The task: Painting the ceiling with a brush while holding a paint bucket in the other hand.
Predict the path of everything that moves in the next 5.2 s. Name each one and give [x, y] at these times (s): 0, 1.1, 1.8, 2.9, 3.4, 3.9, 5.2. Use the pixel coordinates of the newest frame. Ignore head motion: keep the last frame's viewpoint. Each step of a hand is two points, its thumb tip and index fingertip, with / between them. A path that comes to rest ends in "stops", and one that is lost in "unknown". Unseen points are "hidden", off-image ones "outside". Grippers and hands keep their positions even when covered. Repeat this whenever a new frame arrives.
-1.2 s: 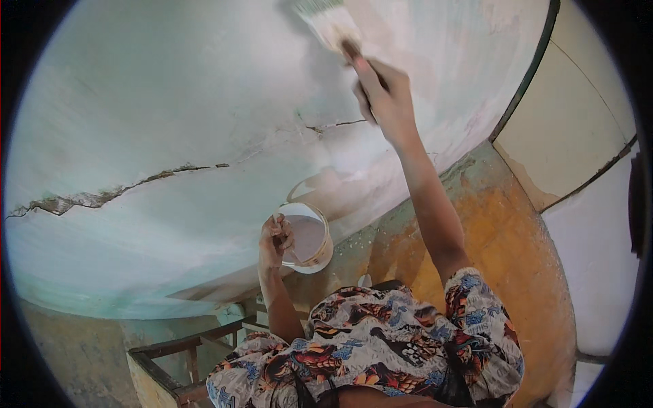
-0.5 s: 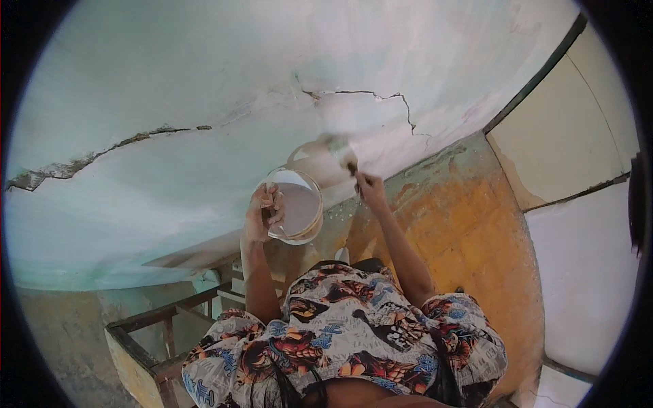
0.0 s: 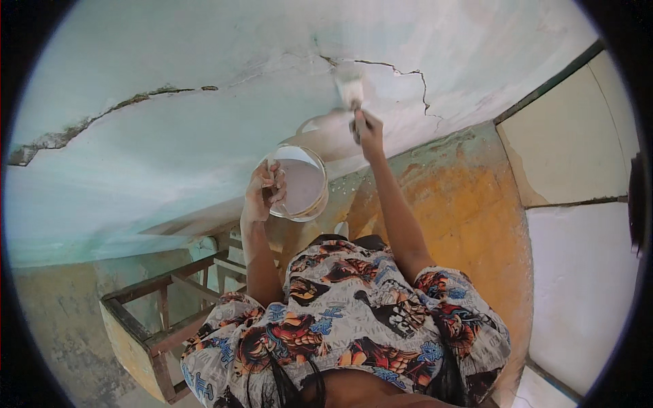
paintbrush with brown handle: [353, 97] [359, 177] hidden [333, 146] [338, 101] [382, 39] [347, 160]
small white paint bucket: [297, 184] [297, 211] [289, 206] [284, 169] [282, 159] [298, 170] [303, 168]
left hand: [269, 181]/[274, 170] [287, 211]/[284, 208] [288, 208]/[285, 201] [277, 163]/[290, 158] [273, 148]/[283, 145] [283, 154]/[287, 153] [274, 157]/[281, 153]
right hand: [358, 112]/[350, 120] [373, 188]/[373, 193] [320, 214]/[322, 211] [354, 150]/[354, 143] [377, 111]/[367, 93] [444, 70]/[436, 42] [361, 180]/[363, 167]

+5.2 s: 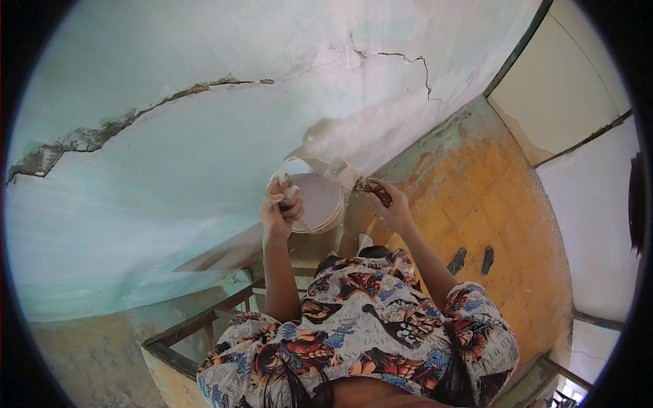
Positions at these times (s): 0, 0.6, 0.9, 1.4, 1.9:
paintbrush with brown handle: [354, 180] [360, 101] [373, 104] [380, 130] [385, 145]
right hand: [372, 196]/[372, 183] [371, 122]/[369, 117] [383, 126]/[380, 121] [385, 144]/[382, 141] [389, 150]/[388, 164]

